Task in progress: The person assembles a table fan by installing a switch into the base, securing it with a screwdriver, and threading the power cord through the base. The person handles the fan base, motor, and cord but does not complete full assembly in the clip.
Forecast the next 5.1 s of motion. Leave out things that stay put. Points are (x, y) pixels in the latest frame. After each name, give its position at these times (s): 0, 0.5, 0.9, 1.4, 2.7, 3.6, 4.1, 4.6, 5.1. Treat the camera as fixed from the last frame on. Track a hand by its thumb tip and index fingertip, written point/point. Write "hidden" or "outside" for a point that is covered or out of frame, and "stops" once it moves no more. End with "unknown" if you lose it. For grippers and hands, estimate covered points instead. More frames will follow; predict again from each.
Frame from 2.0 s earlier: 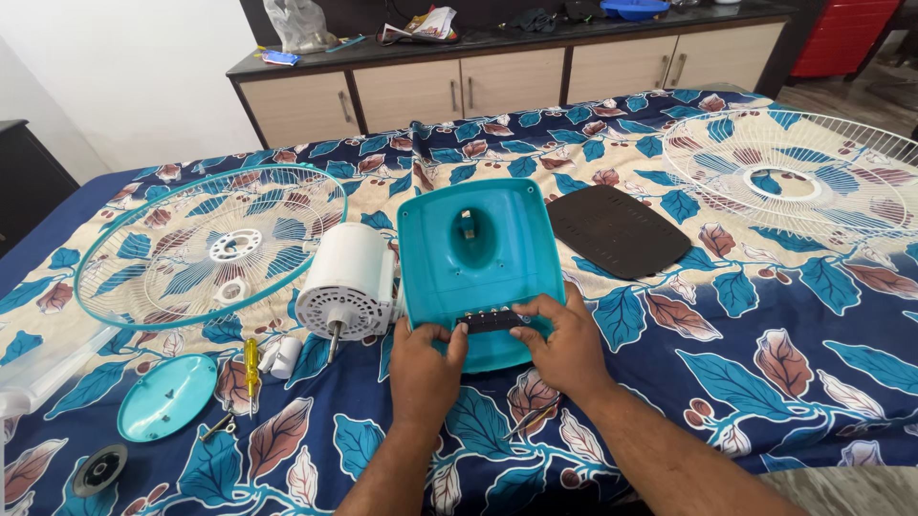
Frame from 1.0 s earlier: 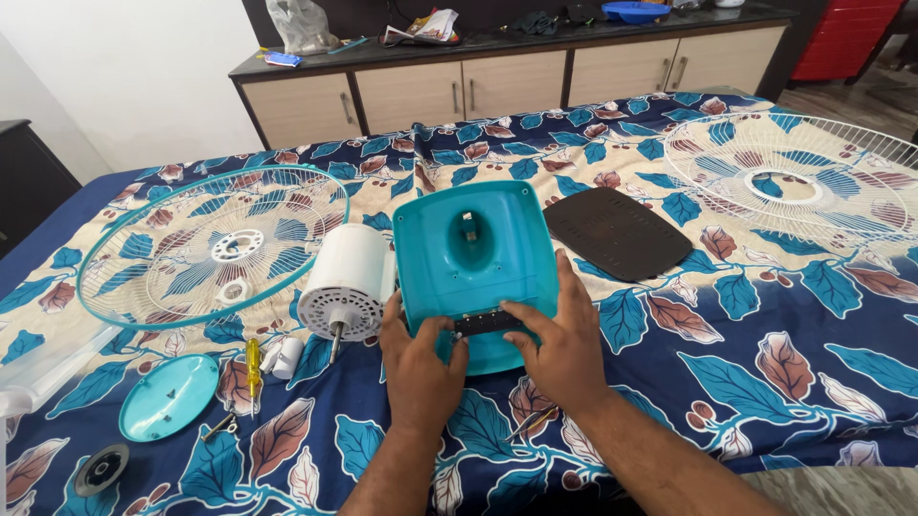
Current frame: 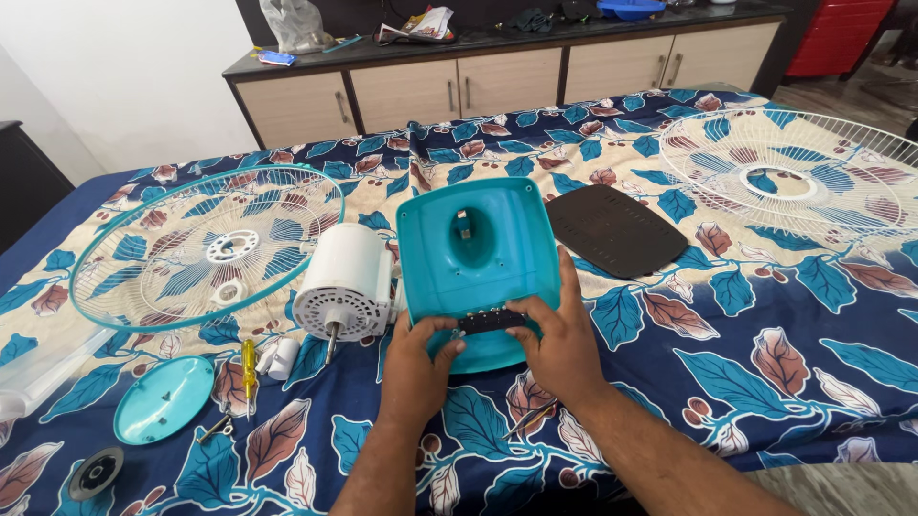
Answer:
teal fan base: (478, 272) (478, 273) (479, 272) (491, 269) (486, 277) (488, 331) (494, 303) (473, 287) (454, 290)
black switch block with white buttons: (491, 321) (490, 319) (492, 318) (498, 316) (493, 328) (530, 311) (547, 293) (532, 299) (516, 307)
left hand: (465, 343)/(454, 325) (465, 340)/(453, 323) (460, 336)/(446, 330) (465, 332)/(398, 287) (469, 338)/(449, 304) (460, 367)/(459, 310) (396, 328)/(419, 329) (459, 363)/(464, 318) (487, 340)/(488, 324)
right hand: (504, 332)/(512, 311) (505, 331)/(511, 310) (507, 331)/(511, 310) (512, 328)/(515, 307) (524, 326)/(540, 277) (548, 353)/(550, 311) (556, 333)/(569, 300) (536, 350)/(529, 312) (506, 374)/(491, 325)

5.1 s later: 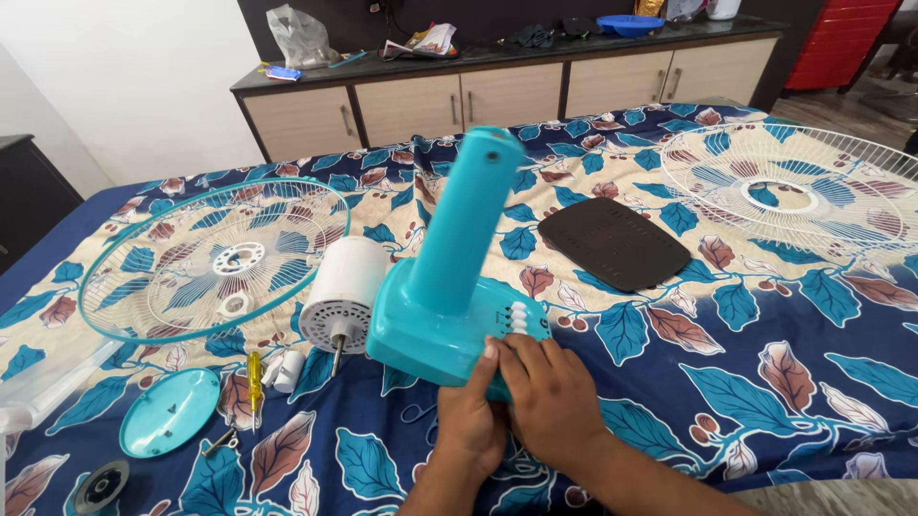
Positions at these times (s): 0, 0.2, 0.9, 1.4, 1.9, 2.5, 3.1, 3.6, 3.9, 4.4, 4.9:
teal fan base: (456, 301) (461, 298) (478, 299) (475, 299) (475, 300) (475, 300) (472, 298) (474, 301) (473, 298) stops
black switch block with white buttons: (518, 318) (520, 316) (531, 334) stops
left hand: (489, 351)/(490, 334) (494, 354)/(489, 334) (484, 361)/(482, 328) stops
right hand: (508, 385)/(493, 336) (532, 399)/(511, 334) (545, 317)/(541, 310) (538, 310)/(543, 304) (532, 318)/(557, 298) (524, 333)/(556, 296) (531, 323)/(553, 297) (538, 317)/(553, 297) (540, 312)/(551, 293) (541, 307)/(552, 295) (533, 319)/(558, 296)

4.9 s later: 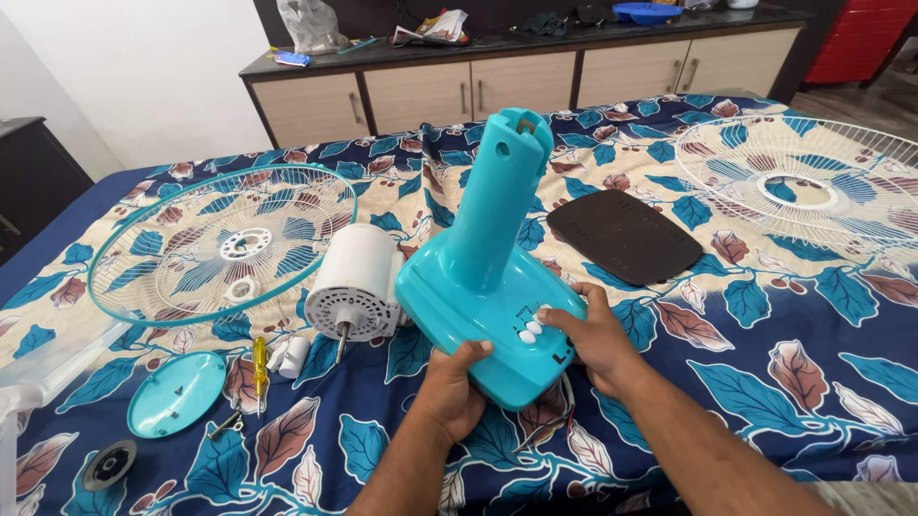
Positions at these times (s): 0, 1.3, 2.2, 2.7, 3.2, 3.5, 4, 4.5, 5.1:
teal fan base: (485, 287) (526, 260) (499, 283) stops
black switch block with white buttons: (535, 325) (537, 306) (509, 333) stops
left hand: (486, 344)/(483, 319) (486, 319)/(422, 280) (491, 338)/(440, 312) (483, 334)/(444, 313) (481, 335)/(445, 314) (485, 335)/(442, 316) (484, 336)/(443, 316) (473, 325)/(450, 312) (473, 345)/(444, 307)
right hand: (541, 313)/(566, 291) (560, 314)/(568, 290) (534, 339)/(556, 292) (533, 344)/(558, 291) (544, 333)/(557, 291) (540, 333)/(553, 289) (532, 341)/(561, 285) (537, 330)/(561, 289) (539, 329)/(558, 291)

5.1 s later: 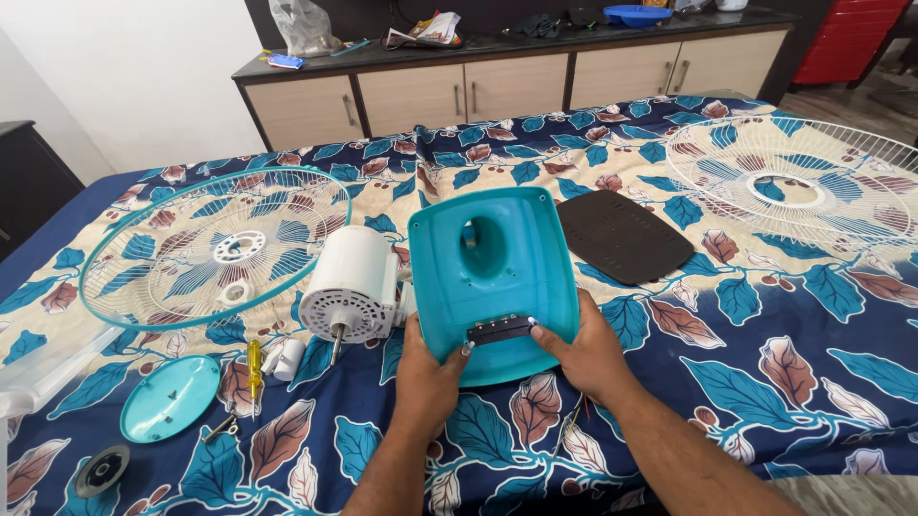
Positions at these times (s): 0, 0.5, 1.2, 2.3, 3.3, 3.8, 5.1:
left hand: (467, 347)/(438, 309) (470, 352)/(441, 309) (475, 358)/(458, 346) (473, 347)/(463, 337) (489, 348)/(471, 322) stops
right hand: (533, 330)/(552, 292) (534, 333)/(551, 291) (534, 327)/(547, 292) (531, 324)/(548, 291) (529, 331)/(554, 290) (527, 329)/(556, 293) (518, 337)/(519, 309)

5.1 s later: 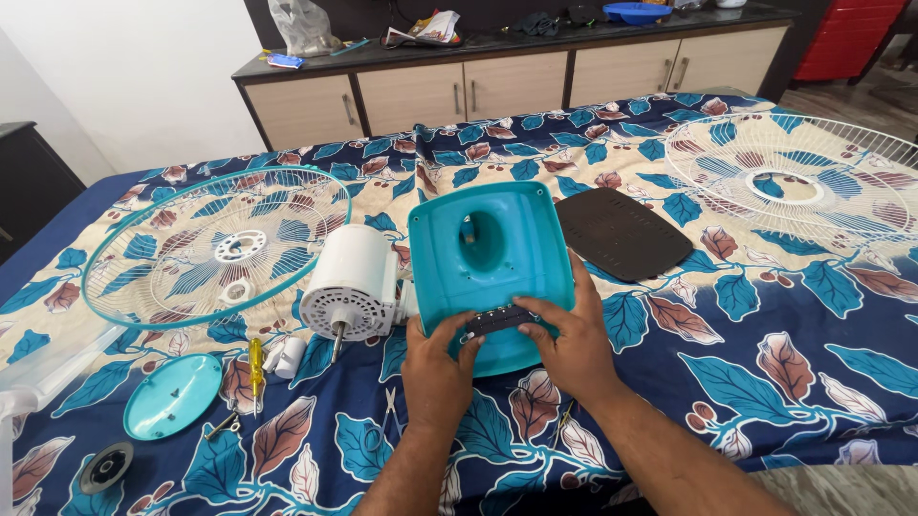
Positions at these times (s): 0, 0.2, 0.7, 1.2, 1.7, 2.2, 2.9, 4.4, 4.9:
left hand: (483, 341)/(469, 315) (484, 343)/(471, 315) (480, 340)/(472, 311) (480, 341)/(474, 312) (482, 344)/(470, 309) (485, 363)/(462, 311) (170, 443)/(159, 437) (146, 442)/(146, 438) (158, 424)/(152, 415)
right hand: (517, 332)/(517, 305) (517, 331)/(522, 308) (518, 331)/(525, 310) (519, 331)/(525, 310) (518, 337)/(524, 307) (519, 329)/(551, 283) (249, 467)/(237, 452) (259, 419)/(273, 367) (255, 422)/(265, 389)

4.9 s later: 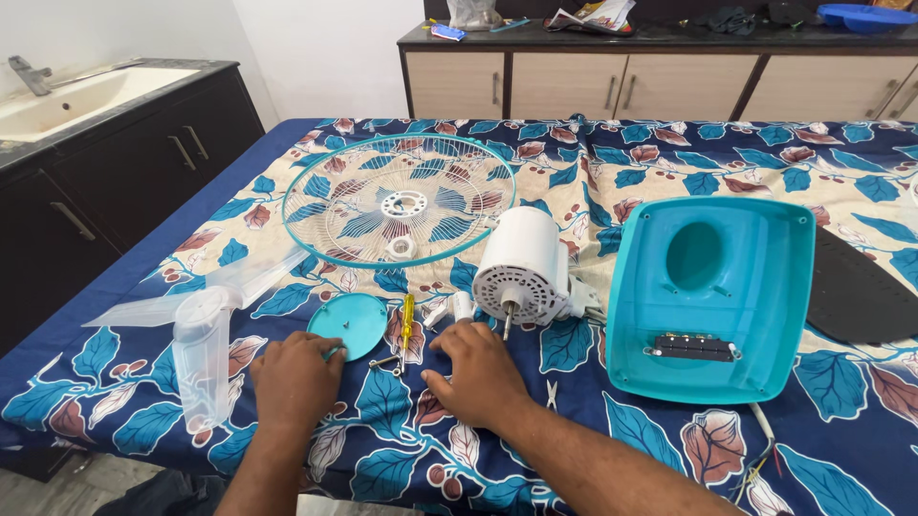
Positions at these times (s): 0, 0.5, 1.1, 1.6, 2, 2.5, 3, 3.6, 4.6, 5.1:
small metal screw: hidden hidden hidden (559, 368) (626, 387) (667, 384) hidden hidden hidden hidden
small metal screw: hidden hidden hidden hidden hidden hidden hidden hidden (464, 368) (522, 383)
left hand: (342, 355)/(336, 345) (343, 350)/(344, 348) (397, 343)/(390, 336) (555, 372)/(553, 375) (622, 395)/(615, 399) (541, 379)/(529, 374) (342, 324)/(327, 313) (341, 321)/(330, 324) (466, 374)/(458, 364) (522, 393)/(510, 383)
right hand: (427, 378)/(437, 350) (429, 378)/(438, 355) (432, 386)/(430, 331) (560, 386)/(560, 359) (629, 392)/(636, 384) (660, 392)/(651, 380) (493, 448)/(491, 431) (413, 364)/(408, 357) (488, 460)/(484, 440) (564, 464)/(565, 423)

